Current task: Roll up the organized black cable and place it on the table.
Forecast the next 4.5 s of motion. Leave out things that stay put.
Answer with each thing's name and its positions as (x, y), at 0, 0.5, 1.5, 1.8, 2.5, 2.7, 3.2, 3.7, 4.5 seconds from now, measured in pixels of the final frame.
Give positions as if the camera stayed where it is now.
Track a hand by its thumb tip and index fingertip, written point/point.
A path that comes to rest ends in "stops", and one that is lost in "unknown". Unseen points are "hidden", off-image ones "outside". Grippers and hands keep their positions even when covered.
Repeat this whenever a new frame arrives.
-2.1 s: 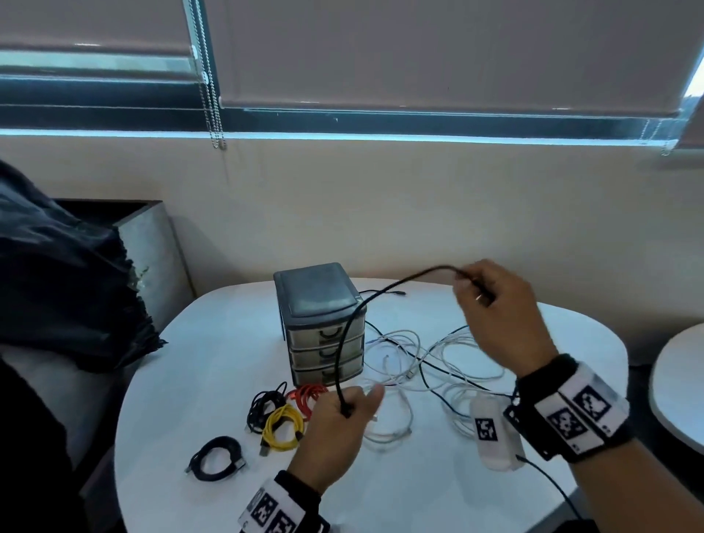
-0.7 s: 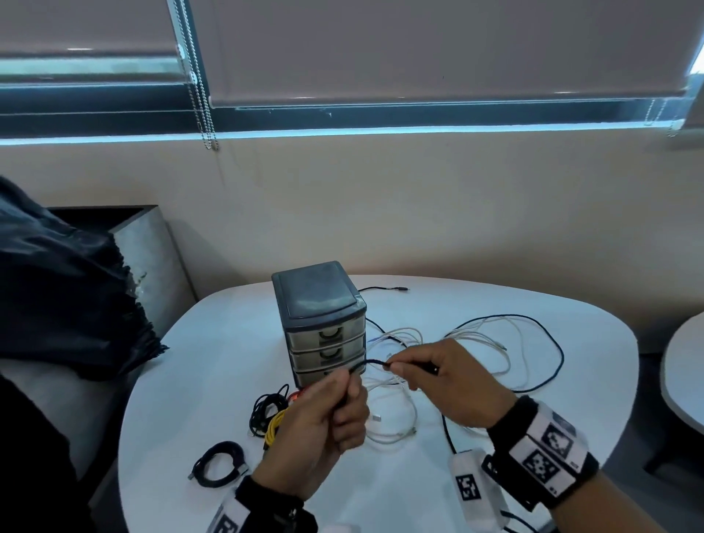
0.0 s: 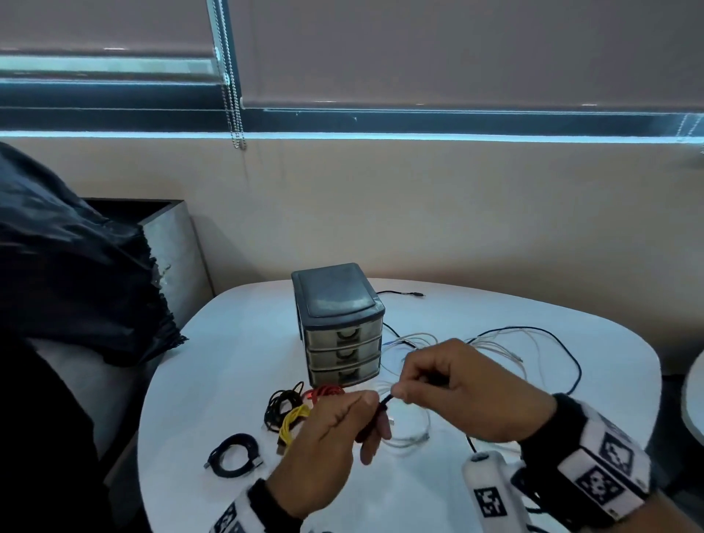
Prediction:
long black cable: (374, 415) (308, 360) (335, 411) (337, 413) (342, 400) (314, 368) (364, 411) (325, 365) (365, 414)
left hand: (375, 390)/(388, 440) (287, 329)/(318, 329) (320, 377)/(350, 381) (326, 375)/(353, 385) (337, 425)/(351, 420) (302, 344)/(334, 354) (362, 384)/(374, 434) (311, 339)/(346, 348) (355, 380)/(364, 412)
right hand: (391, 388)/(412, 404) (342, 434)/(343, 453) (338, 471)/(339, 479) (345, 479)/(345, 487) (373, 388)/(370, 418) (344, 432)/(331, 457) (393, 383)/(396, 398) (333, 467)/(321, 470) (379, 366)/(386, 396)

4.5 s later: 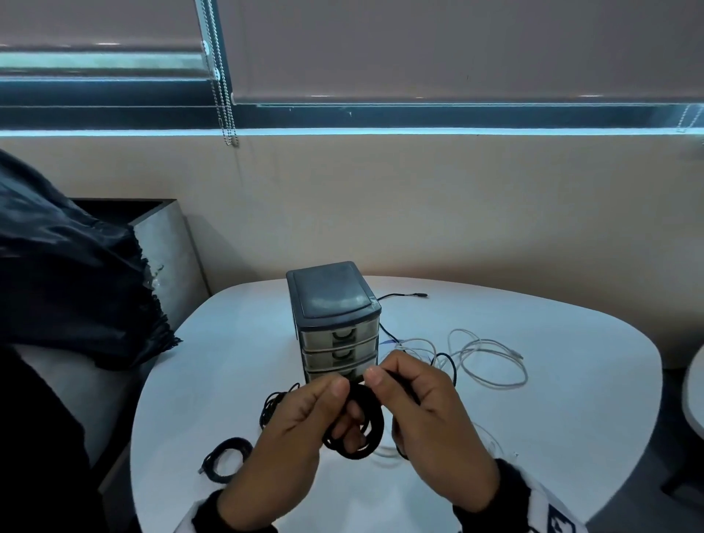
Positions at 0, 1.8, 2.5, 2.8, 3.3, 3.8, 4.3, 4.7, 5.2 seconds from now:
long black cable: (357, 421) (327, 374) (328, 433) (304, 405) (314, 365) (352, 456) (330, 414) (314, 373) (282, 299)
white USB cable: (384, 409) (384, 409) (384, 409) (384, 409) (384, 409) (384, 409) (384, 409) (384, 409) (338, 446)
tangle of white cables: (473, 363) (473, 363) (473, 363) (473, 363) (473, 363) (473, 363) (473, 363) (408, 416) (404, 414)
left hand: (346, 386)/(357, 419) (326, 370)/(342, 397) (325, 397)/(319, 436) (291, 361)/(292, 401) (313, 365)/(336, 378) (386, 461)/(359, 457) (358, 409)/(324, 431) (340, 363)/(314, 394) (306, 288)/(279, 321)
right hand: (372, 370)/(379, 402) outside (373, 432)/(358, 445) (386, 427)/(373, 419) (344, 474)/(341, 481) (380, 449)/(376, 444) (377, 406)/(381, 421) (373, 385)/(382, 399) (407, 352)/(415, 383)

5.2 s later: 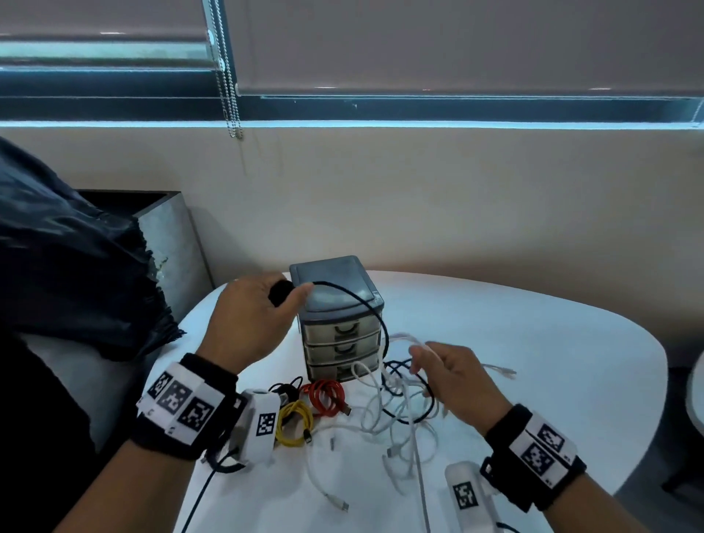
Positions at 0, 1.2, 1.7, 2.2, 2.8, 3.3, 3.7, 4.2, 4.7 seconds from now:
long black cable: (286, 292) (228, 212) (241, 37) hidden hidden hidden hidden (314, 202) (337, 322)
white USB cable: (341, 440) (372, 421) (355, 438) (364, 465) stops
tangle of white cables: (407, 409) (487, 387) (416, 399) hidden hidden hidden (480, 402) stops
left hand: (310, 281)/(282, 314) (253, 184)/(242, 229) (287, 6)/(259, 78) unknown
right hand: (410, 347)/(418, 378) (498, 339)/(506, 373) (377, 340)/(389, 344) unknown

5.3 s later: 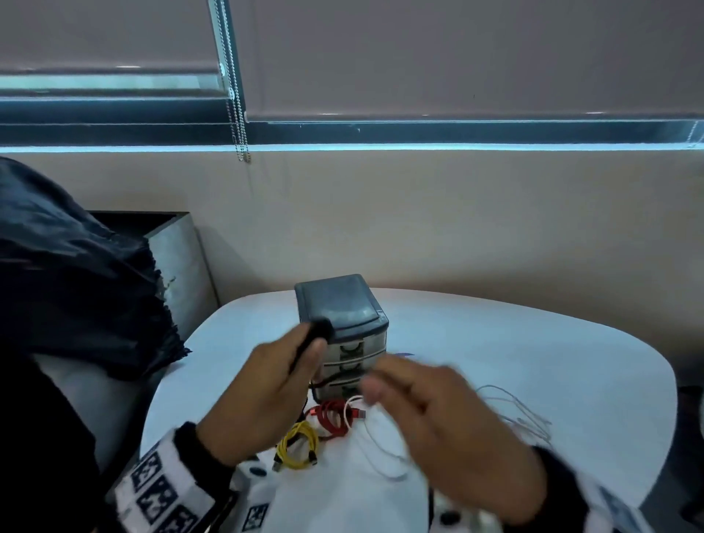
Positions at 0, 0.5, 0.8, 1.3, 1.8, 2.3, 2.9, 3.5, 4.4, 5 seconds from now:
long black cable: (316, 335) (274, 332) (294, 384) (328, 466) (361, 436) (395, 425) (371, 414) (334, 395) (333, 449) (264, 515)
left hand: (322, 335)/(327, 364) (285, 331)/(291, 359) (271, 354)/(311, 388) (316, 377)/(328, 493) (357, 399)/(393, 419) (368, 412)/(374, 435) (404, 417)/(405, 428) (331, 380)/(363, 389) (330, 445)/(328, 419) (264, 530)/(268, 508)
right hand: (354, 380)/(362, 400) outside (348, 422)/(343, 449) (319, 418)/(326, 433) (363, 364)/(363, 373) (444, 348)/(405, 369) (388, 332)/(369, 347) (340, 401)/(336, 389) (370, 359)/(369, 375) (288, 476)/(307, 496)

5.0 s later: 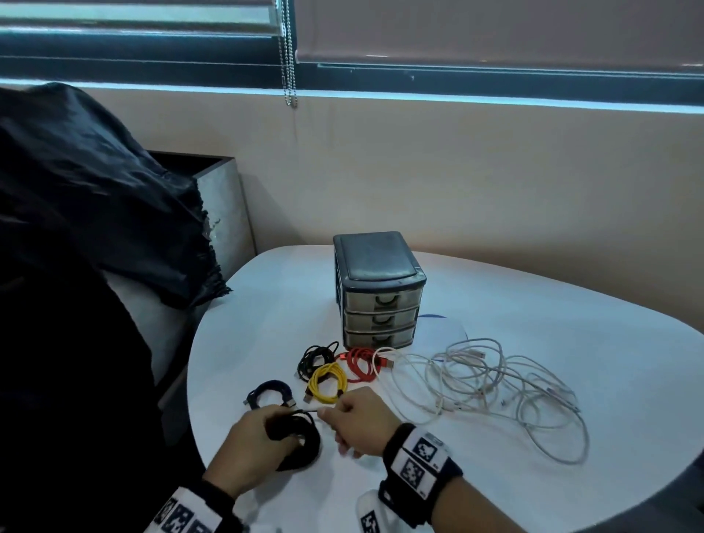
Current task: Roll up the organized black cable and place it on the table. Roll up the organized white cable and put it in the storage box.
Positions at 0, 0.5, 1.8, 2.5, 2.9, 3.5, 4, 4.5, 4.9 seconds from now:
white USB cable: (401, 385) (401, 385) (459, 367) (521, 205) (518, 171) (496, 218) (485, 120) outside (679, 24)
tangle of white cables: (500, 387) (500, 387) (494, 361) (510, 340) (538, 315) (529, 328) (491, 337) (504, 324) (504, 324)
left hand: (295, 448)/(300, 431) (325, 376)/(325, 365) (456, 398)/(446, 388) (473, 160)/(483, 188) (426, 181)/(428, 210) (530, 242)/(513, 224) (492, 112)/(510, 130) outside outside/(585, 13)
right hand: (320, 406)/(336, 426) (420, 390)/(427, 402) (490, 365)/(509, 376) (511, 283)/(505, 299) (565, 171)/(547, 189) (478, 187)/(484, 203) (445, 310)/(457, 312) (531, 274)/(549, 243) (459, 184)/(462, 152)

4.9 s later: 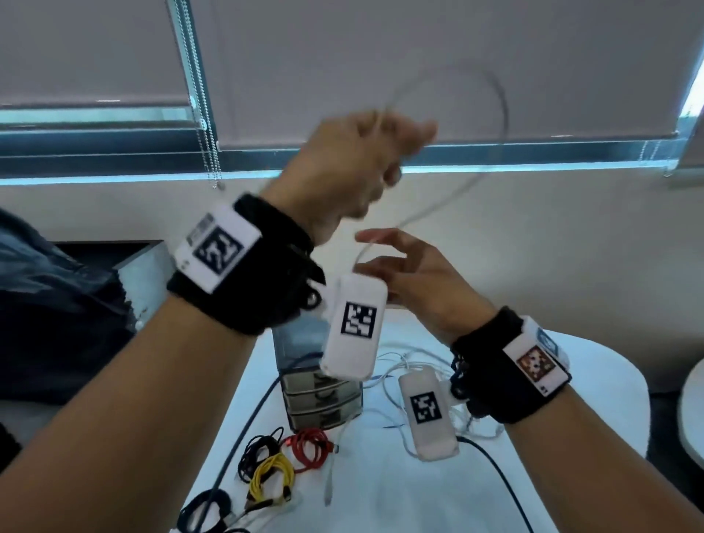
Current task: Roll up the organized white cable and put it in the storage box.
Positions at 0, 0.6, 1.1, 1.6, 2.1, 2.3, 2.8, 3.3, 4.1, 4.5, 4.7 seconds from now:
white USB cable: (479, 154) (371, 378) (292, 420) (361, 446) (291, 429) (334, 453) (262, 408) (304, 421) (271, 398) (293, 454) (323, 469)
left hand: (425, 120)/(415, 143) (344, 367)/(332, 398) (232, 391)/(260, 391) (367, 437)/(383, 476) (284, 383)/(313, 396) (325, 429)/(343, 462) (249, 374)/(282, 398) (287, 404)/(322, 424) (243, 377)/(292, 379) (293, 414)/(294, 454) (319, 436)/(328, 492)
right hand: (355, 273)/(356, 241) (395, 397)/(384, 405) (340, 484)/(323, 490) (387, 426)/(379, 454) (313, 501)/(300, 520) (353, 447)/(350, 469) (320, 484)/(311, 503) (368, 430)/(358, 438) (328, 464)/(316, 479) (325, 455)/(322, 464) (359, 434)/(352, 437)

